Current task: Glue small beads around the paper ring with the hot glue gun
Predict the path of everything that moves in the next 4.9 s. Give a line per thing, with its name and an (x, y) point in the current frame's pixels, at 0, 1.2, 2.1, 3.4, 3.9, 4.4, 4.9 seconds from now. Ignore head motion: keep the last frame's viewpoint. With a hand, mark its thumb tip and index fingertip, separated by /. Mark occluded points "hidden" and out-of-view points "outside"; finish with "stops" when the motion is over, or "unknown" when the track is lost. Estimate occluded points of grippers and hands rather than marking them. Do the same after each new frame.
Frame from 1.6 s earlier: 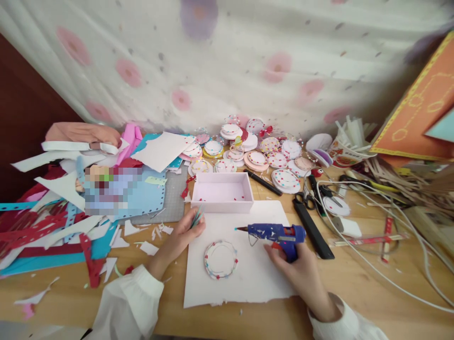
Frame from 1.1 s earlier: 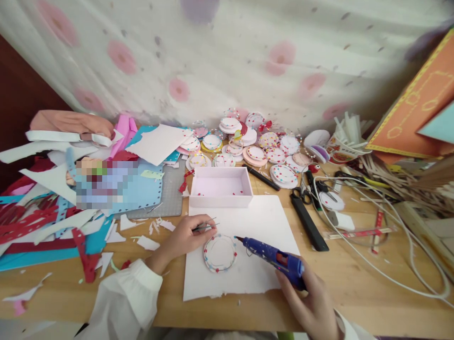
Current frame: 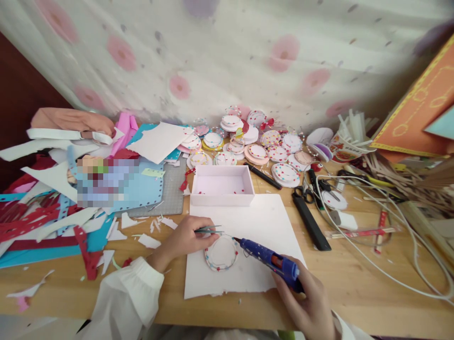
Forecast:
blue hot glue gun: (273, 260) (291, 225) (298, 233) stops
teal tweezers: (206, 230) (204, 224) (253, 241) (256, 231) stops
left hand: (216, 236)/(214, 236) (214, 224)/(211, 235) (255, 228)/(283, 227) (219, 235)/(219, 236) stops
right hand: (278, 276)/(277, 262) (298, 233)/(296, 244) (265, 251)/(262, 233) (257, 230)/(263, 229) (254, 230)/(261, 231) stops

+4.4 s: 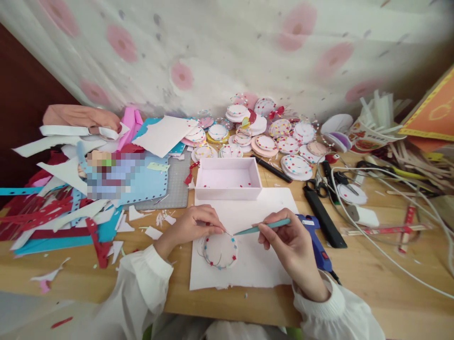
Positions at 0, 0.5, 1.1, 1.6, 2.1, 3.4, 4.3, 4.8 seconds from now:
teal tweezers: (263, 227) (261, 228) (260, 229) (259, 229) (273, 223) (249, 173) (225, 194) (221, 196)
pale pink bead box: (228, 178) (228, 178) (228, 178) (228, 178) (228, 178) (219, 183) (222, 187) (224, 188)
left hand: (225, 232)/(226, 232) (225, 231)/(226, 232) (224, 233)/(226, 234) (224, 233)/(226, 235) (224, 234)/(226, 235) (208, 214)/(209, 210) (207, 220)/(212, 221) (207, 220)/(210, 223)
right hand: (261, 224)/(270, 225) (258, 226)/(268, 226) (257, 227)/(266, 227) (256, 227)/(264, 227) (274, 223)/(279, 219) (242, 176)/(242, 175) (230, 192)/(220, 198) (225, 193)/(217, 199)

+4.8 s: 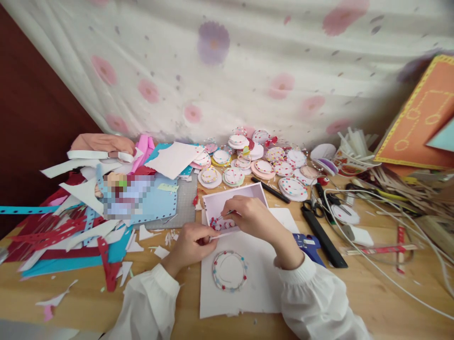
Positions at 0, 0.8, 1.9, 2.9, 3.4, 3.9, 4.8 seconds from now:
teal tweezers: (230, 214) (235, 206) (240, 204) (254, 236) (252, 236) (211, 227) (203, 260)
small red bead: hidden hidden (221, 205) (226, 231) (225, 233) (208, 215) (226, 230)
left hand: (217, 238)/(220, 241) (216, 236)/(219, 238) (212, 229)/(216, 225) (222, 235)/(224, 235) (221, 234)/(225, 236) (212, 226)/(215, 246) (223, 243)/(209, 255)
right hand: (233, 212)/(226, 217) (235, 207)/(230, 211) (241, 204)/(237, 207) (249, 236)/(250, 236) (249, 236)/(251, 237) (230, 246)/(213, 247) (299, 260)/(318, 256)

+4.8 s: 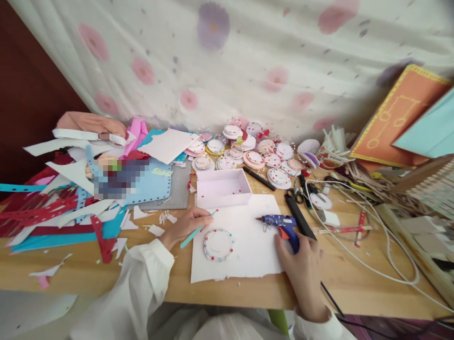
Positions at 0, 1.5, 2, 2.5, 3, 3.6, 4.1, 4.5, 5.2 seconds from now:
blue hot glue gun: (283, 224) (264, 219) (263, 219) (271, 214) (274, 211) (276, 207) stops
teal tweezers: (194, 234) (202, 241) (201, 241) (200, 239) (204, 240) (239, 257) (267, 219) (254, 221) (250, 221)
small red bead: (216, 210) (226, 223) (226, 223) (225, 221) hidden hidden (237, 219) (230, 230) (228, 231)
left hand: (214, 220)/(200, 231) (221, 229)/(203, 235) (222, 230)/(206, 238) (220, 229)/(206, 240) (216, 219)/(212, 237) (239, 225)/(229, 244) (214, 210)/(217, 218) (223, 231)/(223, 231) (223, 230)/(225, 232)
right hand: (278, 237)/(294, 234) (260, 226)/(264, 222) (260, 226)/(264, 223) (264, 221)/(275, 215) (267, 226)/(275, 214) (238, 243)/(231, 242) (262, 219)/(264, 217) (250, 222)/(251, 223) (246, 223)/(245, 223)

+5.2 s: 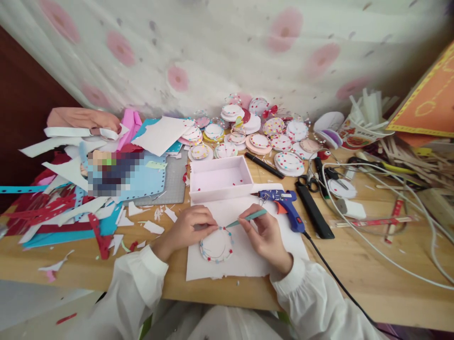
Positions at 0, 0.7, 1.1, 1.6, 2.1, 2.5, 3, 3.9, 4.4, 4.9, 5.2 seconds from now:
teal tweezers: (248, 218) (246, 220) (245, 227) (245, 228) (245, 228) (262, 211) (262, 212) (260, 200) (218, 197) (225, 196) (213, 195)
left hand: (217, 227)/(221, 229) (219, 227)/(220, 230) (217, 227)/(219, 229) (217, 228)/(219, 229) (217, 227)/(218, 230) (212, 222)/(217, 226) (171, 183)/(172, 185) (196, 200)/(183, 175) stops
right hand: (242, 220)/(242, 220) (241, 223)/(241, 221) (240, 230)/(238, 230) (241, 231)/(238, 231) (239, 231)/(237, 232) (257, 209)/(259, 209) (258, 214)/(258, 209) (245, 200)/(243, 199) (210, 196)/(208, 198) (218, 194)/(216, 195) (210, 194)/(205, 198)

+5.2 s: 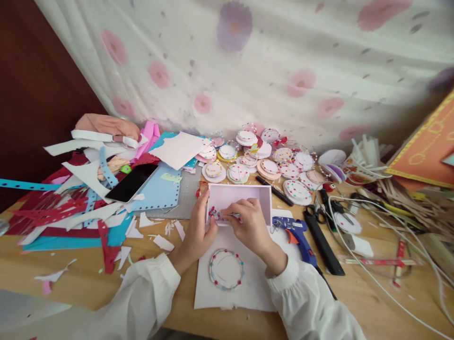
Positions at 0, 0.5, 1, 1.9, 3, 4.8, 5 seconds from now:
teal tweezers: (231, 215) (240, 214) (273, 238) (266, 239) (264, 240) (207, 245) (209, 247)
small pink bead: hidden hidden (242, 230) (238, 235) (236, 235) (220, 217) (225, 219)
left hand: (212, 217)/(209, 192) (213, 217)/(209, 193) (215, 226)/(221, 227) (231, 236)/(235, 241) (232, 238)/(234, 247) (220, 222)/(215, 236) (224, 227)/(218, 239)
right hand: (228, 214)/(223, 217) (233, 213)/(232, 214) (268, 237)/(273, 237) (258, 239)/(262, 238) (257, 240)/(261, 239) unknown

